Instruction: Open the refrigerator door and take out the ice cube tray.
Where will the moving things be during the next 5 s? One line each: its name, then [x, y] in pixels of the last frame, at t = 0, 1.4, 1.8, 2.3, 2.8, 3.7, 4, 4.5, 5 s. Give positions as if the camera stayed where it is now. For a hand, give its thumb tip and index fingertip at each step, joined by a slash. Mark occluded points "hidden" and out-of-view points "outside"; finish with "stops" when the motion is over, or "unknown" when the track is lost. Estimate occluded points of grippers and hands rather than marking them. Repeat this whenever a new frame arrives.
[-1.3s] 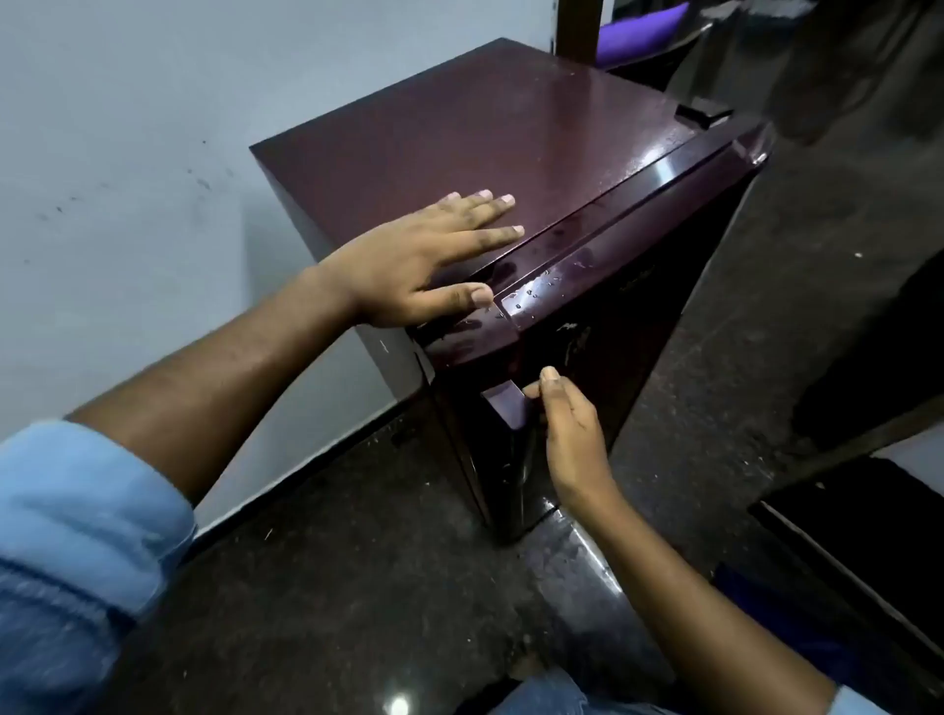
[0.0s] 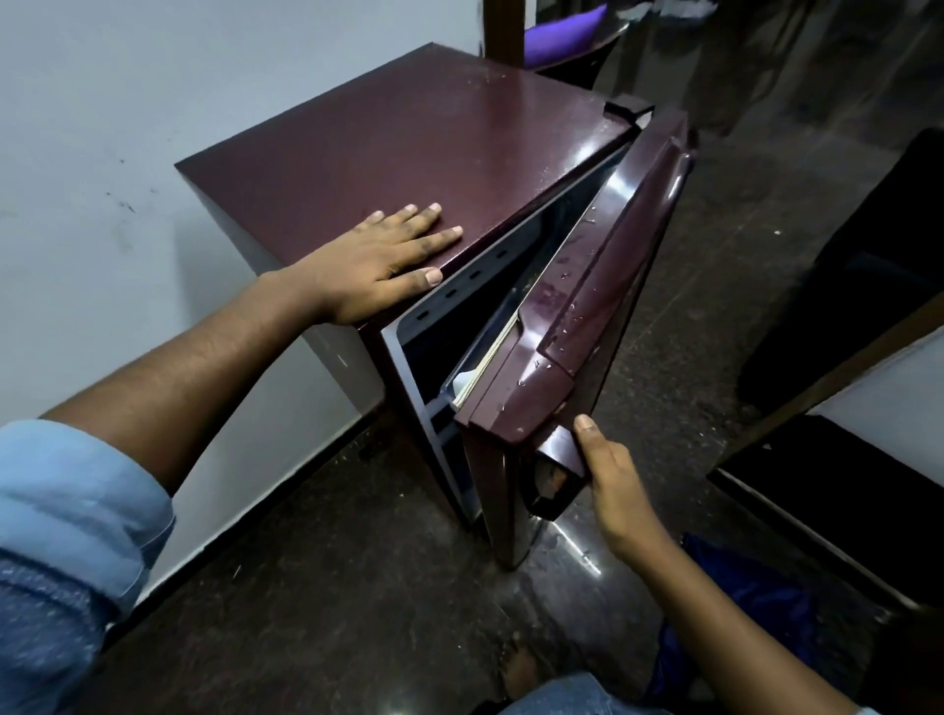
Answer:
maroon refrigerator door: [575, 332] [683, 361] [687, 355] [677, 360] [681, 357] [740, 347] stops
left hand: [436, 268]/[454, 226] outside outside outside outside [719, 327]/[705, 261] [649, 331]/[617, 275] [560, 349]/[512, 309] [488, 328]/[450, 311]
right hand: [580, 420]/[557, 482] outside outside outside outside [870, 314]/outside [750, 262]/[781, 196] [641, 253]/[686, 183] [601, 279]/[601, 249]

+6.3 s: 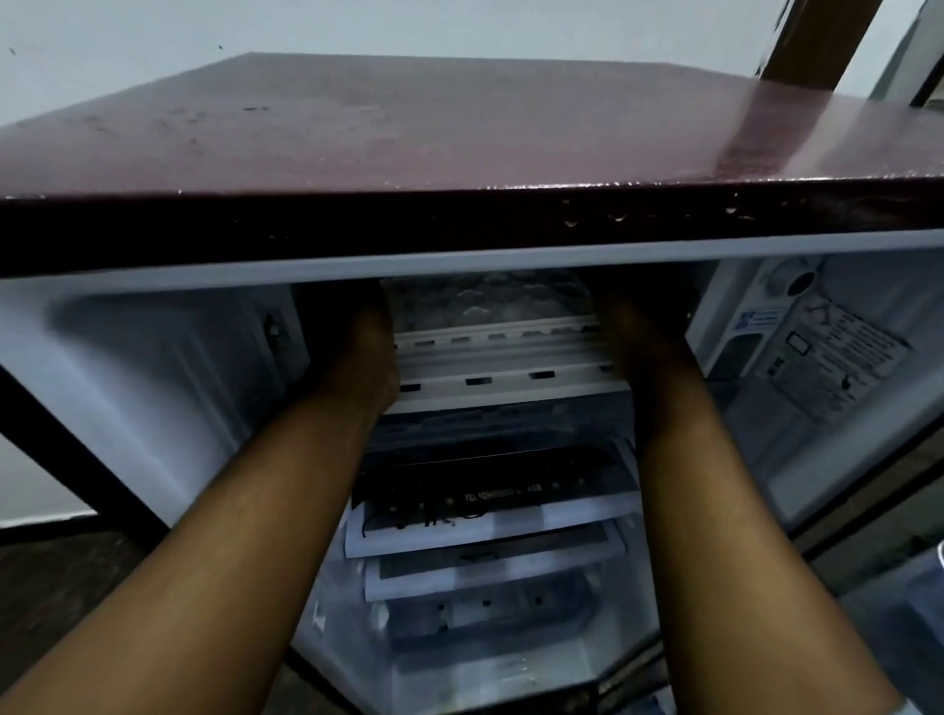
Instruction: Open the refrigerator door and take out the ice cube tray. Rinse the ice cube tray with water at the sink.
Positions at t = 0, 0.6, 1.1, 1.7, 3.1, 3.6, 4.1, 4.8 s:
white ice cube tray: hidden hidden [516, 357] [565, 504] hidden hidden hidden hidden

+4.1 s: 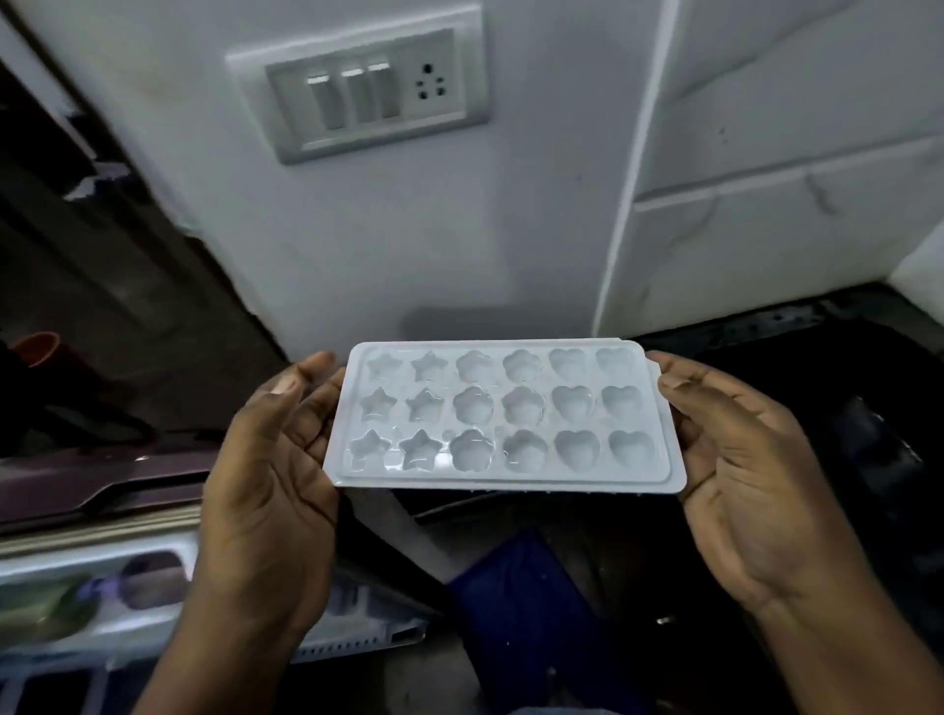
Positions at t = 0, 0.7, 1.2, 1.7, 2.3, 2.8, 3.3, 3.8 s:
white ice cube tray: [501, 414] [849, 402] outside outside outside outside outside outside
left hand: [300, 375]/[332, 349] [720, 313]/[738, 309] [893, 324]/[903, 333] [885, 347]/[928, 341] [893, 318]/[933, 312] [872, 308]/[905, 308] [897, 308]/[931, 299] [903, 310]/[925, 306]
right hand: [666, 386]/[641, 365] outside outside outside outside outside outside outside

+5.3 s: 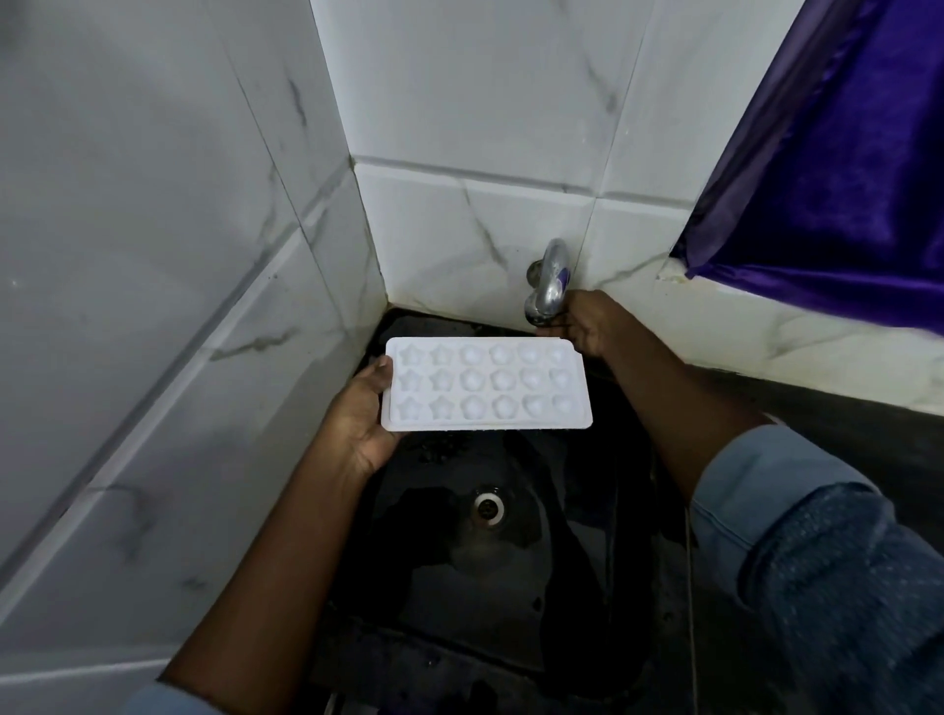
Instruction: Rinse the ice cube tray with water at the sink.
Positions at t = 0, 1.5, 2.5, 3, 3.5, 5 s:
white ice cube tray: [485, 383] [481, 383] [563, 387] [583, 378] [522, 357] [590, 384]
left hand: [399, 364]/[416, 356] [390, 367]/[409, 362] [477, 363]/[501, 367] [499, 370]/[517, 366] [440, 348]/[456, 344] [501, 364]/[517, 364]
right hand: [537, 306]/[534, 313] [549, 302]/[556, 316] [651, 389]/[640, 399] [674, 377]/[661, 381] [612, 357]/[598, 362] [680, 396]/[672, 397]

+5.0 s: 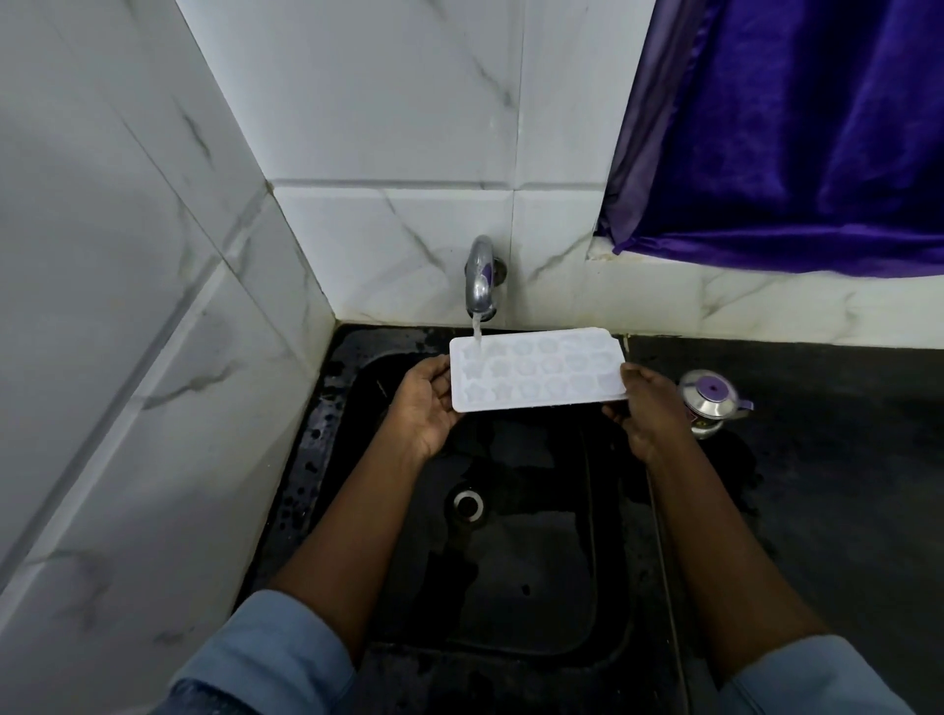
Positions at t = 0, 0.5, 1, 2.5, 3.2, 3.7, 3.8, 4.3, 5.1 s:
white ice cube tray: [537, 370] [493, 336] [432, 388] [450, 392] [434, 419] [470, 442] [476, 450] [484, 484] [491, 505]
left hand: [448, 364]/[464, 362] [412, 333]/[429, 328] [355, 389]/[376, 383] [358, 380]/[394, 383] [336, 409]/[373, 407] [366, 429]/[406, 429] [372, 435]/[411, 435] [372, 468]/[424, 456] [375, 489]/[430, 474]
right hand: [622, 367]/[615, 369] [576, 334]/[569, 335] [513, 378]/[505, 377] [526, 328]/[528, 358] [490, 296]/[479, 319] [558, 401]/[534, 413] [566, 417]/[546, 423] [583, 444]/[563, 454] [566, 471]/[569, 453]

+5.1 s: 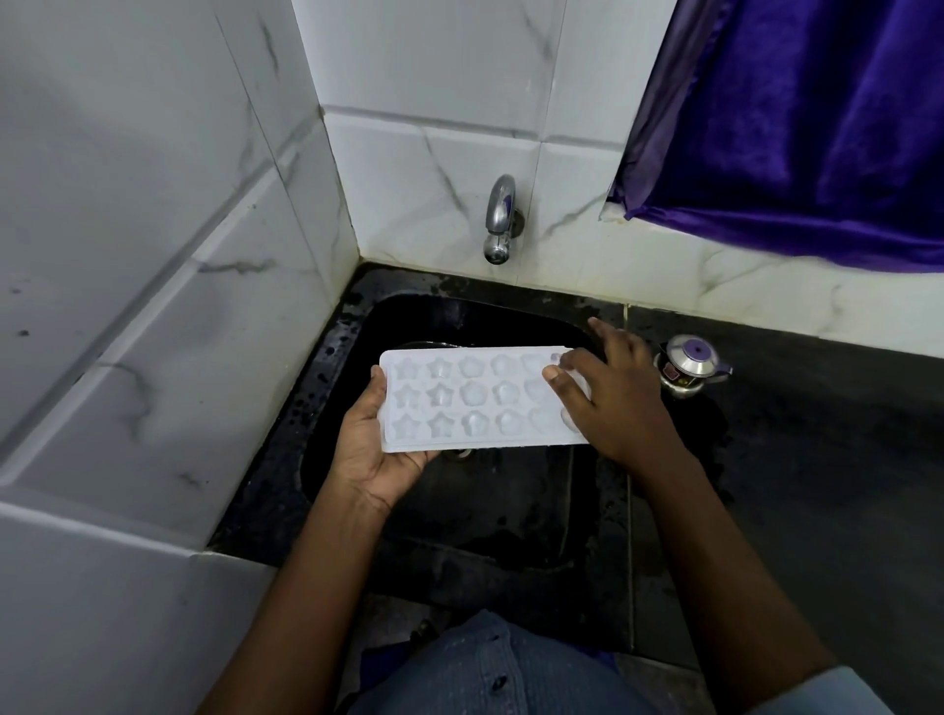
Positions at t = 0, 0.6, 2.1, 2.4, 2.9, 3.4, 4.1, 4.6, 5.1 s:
white ice cube tray: [484, 398] [484, 407] [471, 405] [463, 408] [455, 409] [466, 404] [464, 402] [462, 400] [474, 399]
left hand: [387, 366]/[434, 366] [387, 375]/[434, 374] [376, 385]/[430, 380] [366, 391]/[424, 382] [361, 396]/[417, 386] [360, 400]/[418, 388] [359, 398]/[417, 386] [356, 397]/[417, 385] [363, 391]/[423, 382]
right hand: [553, 371]/[558, 368] [542, 381]/[553, 374] [502, 375]/[510, 367] [487, 374]/[501, 373] [470, 378]/[490, 376] [447, 384]/[464, 371] [449, 376]/[465, 368] [450, 378]/[464, 367] [432, 393]/[444, 374]

